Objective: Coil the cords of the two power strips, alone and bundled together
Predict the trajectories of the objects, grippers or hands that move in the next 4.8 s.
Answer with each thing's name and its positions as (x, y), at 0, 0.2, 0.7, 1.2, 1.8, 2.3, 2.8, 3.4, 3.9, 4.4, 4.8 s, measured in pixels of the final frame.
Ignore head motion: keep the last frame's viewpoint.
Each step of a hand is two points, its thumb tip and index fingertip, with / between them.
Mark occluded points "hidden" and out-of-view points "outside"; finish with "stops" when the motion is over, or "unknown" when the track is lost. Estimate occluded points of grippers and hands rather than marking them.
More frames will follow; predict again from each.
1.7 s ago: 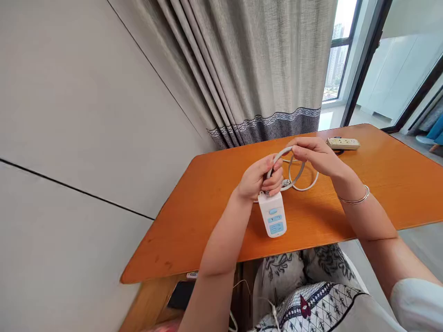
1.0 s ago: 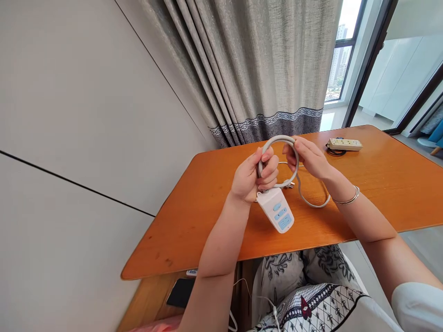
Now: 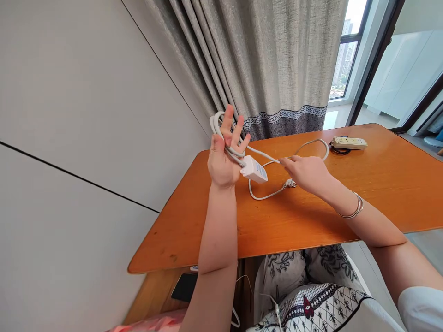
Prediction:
white power strip with blue sockets and white cord: (254, 170) (255, 176) (284, 203) (279, 208) (278, 197) (280, 199) (280, 191) (253, 166) (252, 178) (275, 204) (274, 208)
left hand: (217, 127)/(232, 146) (226, 124)/(239, 144) (288, 152)/(278, 170) (253, 133)/(268, 158) (261, 135)/(264, 156) (263, 137)/(262, 156) (247, 130)/(264, 148) (199, 132)/(229, 138) (237, 127)/(251, 133) (279, 142)/(277, 165) (282, 141)/(275, 160)
right hand: (290, 167)/(284, 165) (273, 175)/(279, 180) (288, 148)/(278, 134) (296, 138)/(296, 155) (291, 135)/(290, 151) (291, 129)/(293, 153) (276, 150)/(273, 158) (285, 183)/(283, 179) (281, 163)/(278, 163) (287, 145)/(286, 138) (285, 141)/(287, 155)

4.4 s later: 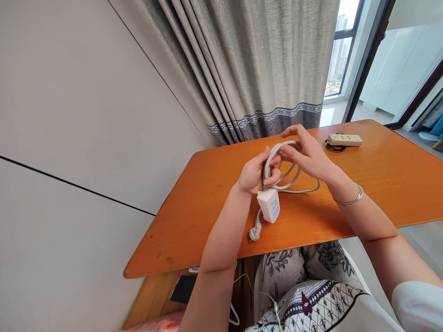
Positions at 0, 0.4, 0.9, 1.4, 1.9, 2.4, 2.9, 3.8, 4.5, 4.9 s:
white power strip with blue sockets and white cord: (269, 204) (268, 208) (271, 201) (274, 198) (257, 179) (250, 177) (275, 211) (276, 190) (260, 178) (269, 182)
left hand: (272, 142)/(270, 164) (275, 141)/(268, 160) (253, 134)/(257, 154) (244, 129)/(263, 149) (219, 134)/(243, 144) (241, 140)/(248, 120) (284, 160)/(294, 183) (253, 137)/(265, 156) (245, 134)/(245, 145) (272, 148)/(266, 143)
right hand: (280, 145)/(280, 137) (277, 140)/(281, 154) (282, 136)/(280, 150) (278, 135)/(274, 156) (268, 181)/(266, 171) (277, 180)/(267, 177) (282, 175)/(286, 157) (289, 131)/(266, 149) (277, 175)/(268, 165) (267, 191)/(270, 175)

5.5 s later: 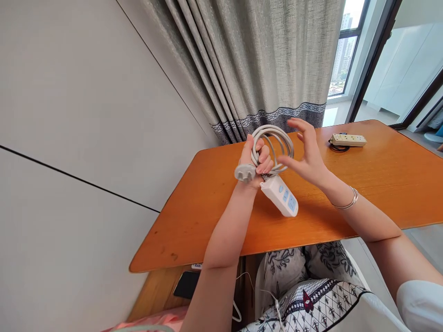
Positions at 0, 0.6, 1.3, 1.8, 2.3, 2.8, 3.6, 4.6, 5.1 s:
white power strip with blue sockets and white cord: (280, 195) (271, 204) (280, 195) (283, 187) (287, 184) (270, 164) (284, 148) (280, 141) (280, 142)
left hand: (248, 127)/(259, 150) (250, 135)/(266, 134) (268, 149)/(277, 142) (279, 146)/(284, 147) (278, 146)/(276, 143) (251, 135)/(242, 131) (264, 141)/(268, 145) (244, 141)/(258, 149) (245, 141)/(260, 147)
right hand: (271, 160)/(276, 133) (288, 135)/(285, 144) (295, 139)/(294, 140) (300, 126)/(298, 132) (298, 124)/(291, 132) (274, 186)/(277, 174) (289, 142)/(288, 140) (286, 140)/(284, 138) (286, 142)/(283, 139)

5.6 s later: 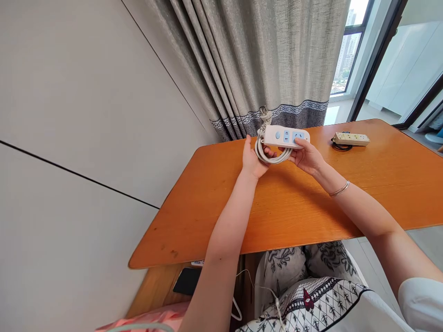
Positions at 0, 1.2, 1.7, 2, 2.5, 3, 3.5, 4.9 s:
white power strip with blue sockets and white cord: (286, 137) (380, 163) (382, 163) (381, 165) (386, 167) stops
left hand: (249, 134)/(264, 143) (295, 173)/(295, 172) (290, 181)/(288, 181) (291, 183)/(289, 182) (283, 179)/(286, 175) (282, 181)/(277, 171) unknown
right hand: (291, 138)/(286, 137) (387, 162)/(390, 159) (389, 163)/(394, 160) (393, 162)/(402, 160) (323, 166)/(321, 158) (294, 188)/(293, 173) stops

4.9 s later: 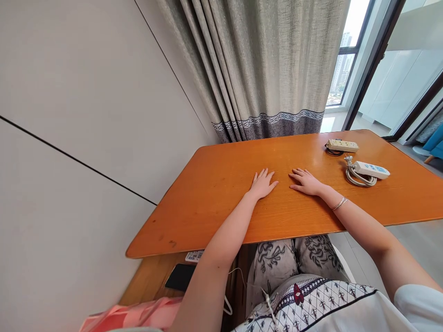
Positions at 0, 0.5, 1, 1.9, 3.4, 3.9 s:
white power strip with blue sockets and white cord: (371, 171) (371, 171) (371, 171) (352, 173) (301, 177) (302, 176)
left hand: (278, 181)/(273, 172) (278, 181)/(274, 172) (278, 181)/(274, 172) (280, 181)/(277, 171) (232, 161)/(230, 163) (268, 179)/(268, 169)

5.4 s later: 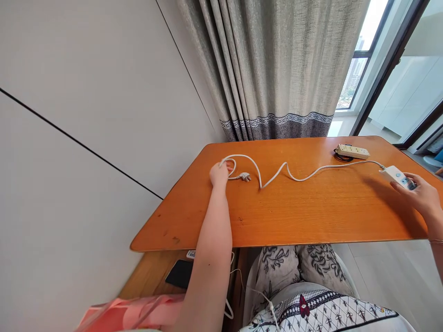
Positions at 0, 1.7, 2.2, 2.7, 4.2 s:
beige power strip with black cord: (353, 151) (353, 150) (353, 153) hidden (417, 169)
left hand: (225, 162)/(228, 165) (253, 164)/(256, 162) (246, 171)/(245, 173) (269, 167)/(266, 159) (235, 152)/(245, 160)
right hand: (390, 182)/(398, 177) (345, 155)/(344, 143) (340, 153)/(343, 147) unknown

